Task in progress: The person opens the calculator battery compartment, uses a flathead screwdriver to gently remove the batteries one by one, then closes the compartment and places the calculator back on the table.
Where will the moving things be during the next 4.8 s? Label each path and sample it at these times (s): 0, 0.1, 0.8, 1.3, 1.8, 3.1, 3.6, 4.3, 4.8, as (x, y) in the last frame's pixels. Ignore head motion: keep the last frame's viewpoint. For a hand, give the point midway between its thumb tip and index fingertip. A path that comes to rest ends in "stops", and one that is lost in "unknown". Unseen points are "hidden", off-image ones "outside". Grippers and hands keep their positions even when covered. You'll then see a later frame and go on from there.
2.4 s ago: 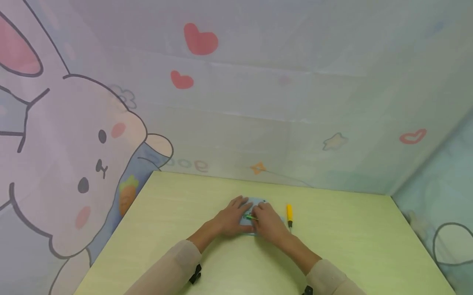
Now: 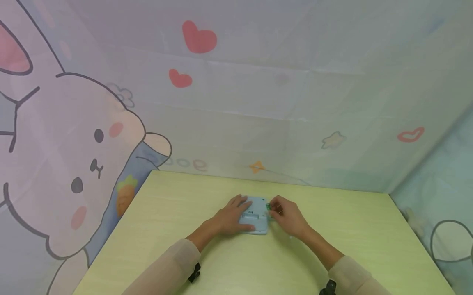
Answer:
green battery: (269, 207) (270, 207) (274, 208) (276, 210) (276, 214) (273, 223) (273, 225) stops
right hand: (266, 206) (266, 206) (270, 206) (272, 208) (272, 211) (270, 217) stops

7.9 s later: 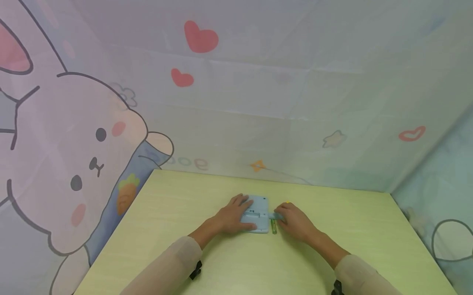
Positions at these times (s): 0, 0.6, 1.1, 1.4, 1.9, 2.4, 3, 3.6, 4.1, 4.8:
right hand: (273, 213) (273, 213) (272, 213) (272, 213) (272, 212) (271, 212) (273, 211) (271, 209) (267, 209) (263, 208)

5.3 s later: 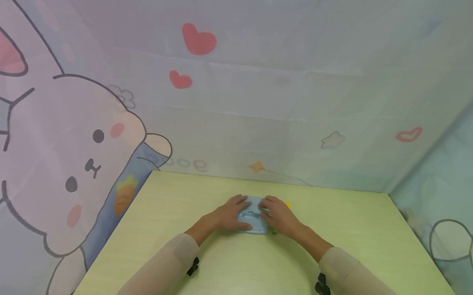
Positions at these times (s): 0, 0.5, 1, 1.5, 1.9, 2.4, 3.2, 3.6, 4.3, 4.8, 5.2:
light blue battery cover: (264, 211) (256, 212) (252, 214) (250, 214) (249, 215) (250, 212) (250, 213) stops
right hand: (257, 208) (252, 209) (248, 210) stops

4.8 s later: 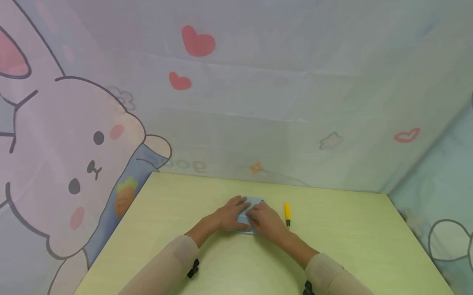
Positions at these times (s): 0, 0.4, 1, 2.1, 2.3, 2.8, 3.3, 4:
right hand: (246, 213) (245, 214) (246, 214) (249, 211) (252, 209) (259, 200) stops

